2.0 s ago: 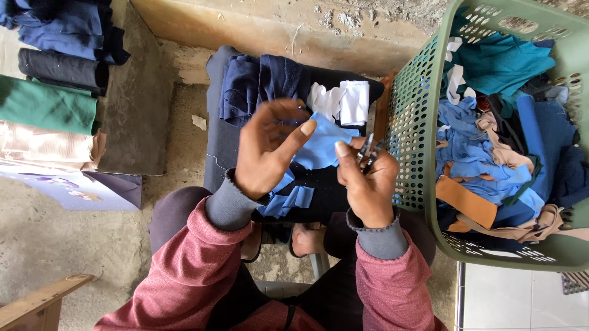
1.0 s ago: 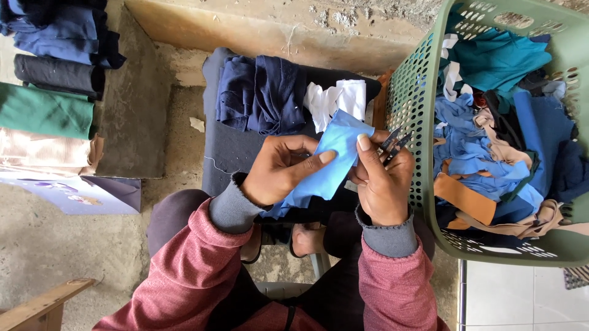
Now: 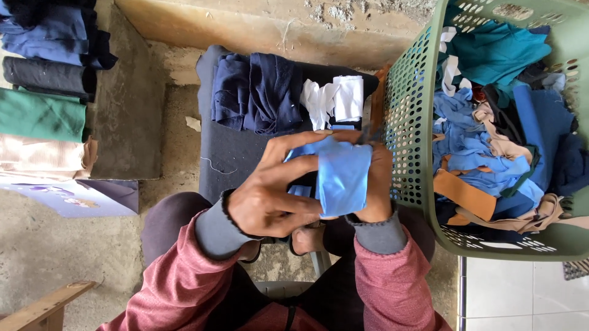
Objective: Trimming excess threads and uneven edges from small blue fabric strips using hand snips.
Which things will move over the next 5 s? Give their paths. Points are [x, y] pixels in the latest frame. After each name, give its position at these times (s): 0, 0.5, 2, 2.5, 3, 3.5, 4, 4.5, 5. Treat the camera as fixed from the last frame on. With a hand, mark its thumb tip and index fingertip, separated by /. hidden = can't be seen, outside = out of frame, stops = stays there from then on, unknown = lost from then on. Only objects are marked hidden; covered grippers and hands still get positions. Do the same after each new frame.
metal thread snips: [366, 140] [403, 153] [363, 158] [358, 161] [362, 160] [349, 173] [341, 186] [334, 185] [343, 183]
light blue fabric strip: [341, 175] [353, 161] [321, 159] [319, 161] [323, 167] [303, 154] [292, 152] [283, 146] [279, 143]
left hand: [320, 220]/[327, 216] [328, 202]/[323, 203] [316, 169]/[318, 165] [318, 151]/[313, 163] [312, 156]/[310, 181] [301, 139]/[305, 115] [284, 135]/[282, 101] [275, 124]/[272, 90] [190, 83]/[252, 100]
right hand: [337, 158]/[343, 153] [365, 141]/[365, 133] [351, 177]/[328, 141] [320, 162]/[317, 137] [329, 164]/[328, 129] [320, 189]/[329, 121] [308, 202]/[332, 213] [306, 197]/[335, 207] [314, 195]/[342, 205]

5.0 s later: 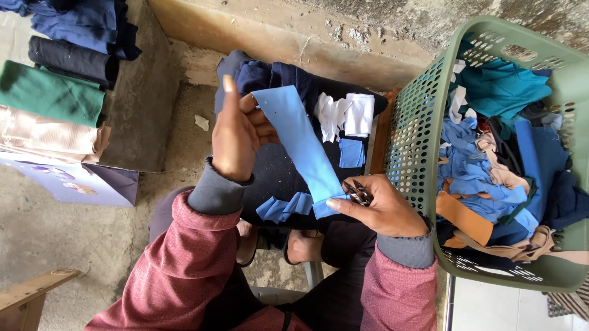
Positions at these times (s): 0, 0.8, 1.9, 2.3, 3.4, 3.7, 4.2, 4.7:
metal thread snips: [357, 192] [371, 187] [381, 160] [377, 164] [369, 177] [365, 183] [383, 168] [365, 173]
light blue fabric strip: [302, 147] [310, 144] [333, 163] [341, 183] [324, 155] [319, 155] [328, 165] [324, 147]
left hand: [228, 82]/[280, 105] [282, 120]/[285, 104] [297, 152]/[290, 131] [339, 191]/[344, 167] [328, 161]/[326, 163] [329, 160]/[322, 157] [323, 147]/[327, 147] [320, 140]/[321, 116]
right hand: [329, 201]/[355, 213] [343, 198]/[358, 209] [361, 178]/[347, 146] [362, 170]/[346, 142] [328, 173]/[339, 150] [332, 166]/[338, 157] [362, 151]/[357, 152] [330, 174]/[334, 179]

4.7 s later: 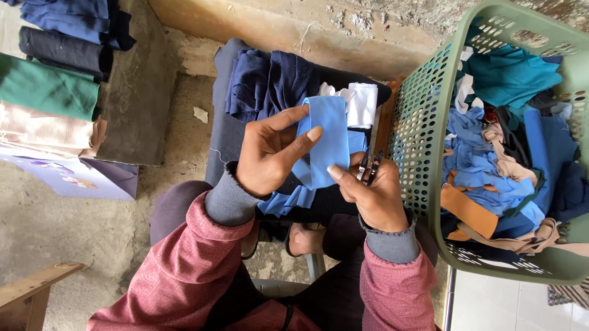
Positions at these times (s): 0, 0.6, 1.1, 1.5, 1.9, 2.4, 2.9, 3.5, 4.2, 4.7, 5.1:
metal thread snips: [369, 167] [368, 168] [366, 167] [376, 166] [390, 169] [331, 179] [334, 174] [335, 174] [381, 153] stops
light blue fabric strip: [327, 141] [327, 141] [322, 136] [324, 141] [330, 127] [335, 124] [338, 122] [339, 122] [343, 144] [342, 161] [350, 150]
left hand: [323, 133]/[324, 108] [327, 138]/[328, 106] [313, 128]/[294, 95] [312, 126]/[310, 98] [275, 121]/[314, 95] [255, 115]/[318, 97] [261, 119]/[320, 100] [263, 121]/[321, 100] [311, 170]/[339, 122] [304, 175]/[341, 128] [303, 191]/[352, 149]
right hand: [333, 169]/[337, 174] [332, 166]/[335, 172] [330, 169]/[330, 172] [342, 169]/[342, 165] [408, 169]/[374, 138] [342, 174]/[322, 184] [343, 169]/[324, 180] [342, 168]/[328, 182] [358, 157]/[364, 148] [352, 154]/[358, 130] [352, 159]/[363, 123]

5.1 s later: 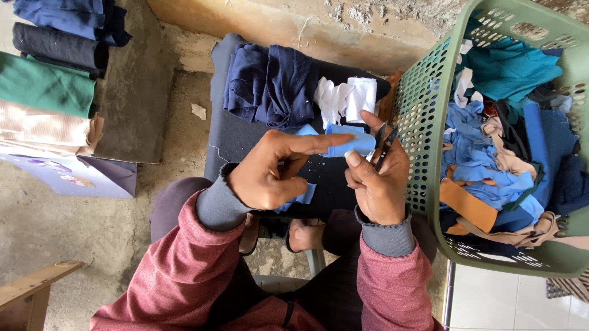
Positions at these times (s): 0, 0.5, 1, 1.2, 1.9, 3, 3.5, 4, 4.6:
metal thread snips: [383, 147] [381, 151] [389, 156] [392, 154] [395, 158] [350, 159] [342, 168] [339, 172] [385, 143]
light blue fabric strip: [350, 143] [347, 147] [342, 144] [343, 156] [343, 153] [311, 126] [293, 122] [285, 123] [342, 176]
left hand: [303, 185]/[352, 142] [302, 189]/[355, 143] [304, 166]/[340, 129] [326, 156]/[339, 142] [326, 144]/[336, 151] [308, 122]/[310, 102] [285, 92]/[284, 79] [272, 86]/[268, 68] [323, 194]/[339, 177]
right hand: [351, 153]/[362, 117] [345, 159]/[358, 123] [350, 160]/[360, 136] [355, 158]/[357, 145] [413, 160]/[367, 117] [308, 166]/[317, 161] [309, 176]/[313, 174] [305, 189]/[319, 191] [359, 142]/[357, 136]

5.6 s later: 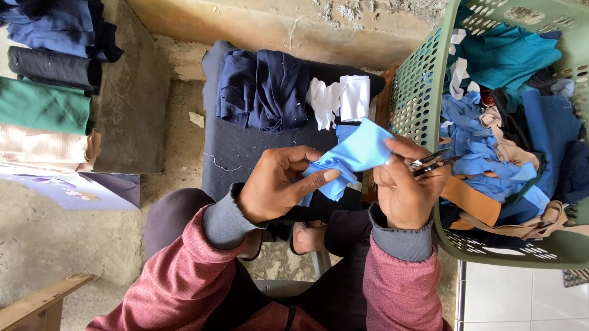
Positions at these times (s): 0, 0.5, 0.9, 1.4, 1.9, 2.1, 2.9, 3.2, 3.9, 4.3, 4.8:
metal thread snips: [431, 163] [433, 159] [431, 158] [365, 190] [369, 160] [377, 155] [491, 140] [487, 140] [480, 138] [461, 141] [450, 138]
light blue fabric strip: [352, 154] [355, 152] [345, 144] [319, 143] [332, 172] [336, 162] [345, 147] [341, 144] [352, 135] stops
left hand: [334, 177]/[332, 165] [337, 186]/[337, 155] [329, 163]/[325, 138] [316, 142]/[316, 131] [336, 178]/[337, 135] [332, 169]/[326, 128] [340, 144]/[344, 124] [338, 138]/[339, 126] [301, 198]/[292, 176] [307, 186]/[296, 174] [300, 195]/[295, 192]
right hand: [383, 159]/[389, 143] [395, 164]/[399, 132] [387, 160]/[391, 137] [335, 185]/[332, 176] [330, 172]/[332, 160] [337, 153]/[340, 154] [459, 127]/[459, 126] [461, 127]/[458, 125] [454, 125]/[450, 124] [437, 126]/[430, 126] [423, 126]/[419, 121]

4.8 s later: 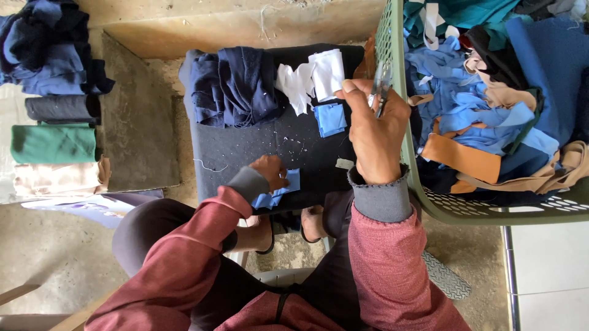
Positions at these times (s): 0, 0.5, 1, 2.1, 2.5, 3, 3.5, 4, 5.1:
metal thread snips: [379, 92] [310, 114] [293, 119] [310, 115] [296, 119] [312, 114] [328, 97] [310, 144] [270, 176]
light blue fabric strip: [278, 188] [270, 156] [227, 131] [215, 140] [210, 139] [230, 129] [255, 134] [222, 131] [177, 140]
left hand: [289, 183]/[284, 181] [247, 138]/[248, 138] [242, 117]/[239, 100] [247, 124]/[253, 118] [241, 114]/[251, 109] [267, 156]/[266, 117] [284, 166]/[287, 164] [254, 113]/[255, 101] [230, 102]/[235, 90]
right hand: [344, 85]/[345, 81] [282, 124]/[273, 118] [261, 131]/[275, 138] [278, 119]/[275, 114] [257, 130]/[264, 122] [279, 115]/[285, 132] [295, 93]/[298, 110] [271, 154]/[266, 145] [240, 181]/[233, 183]

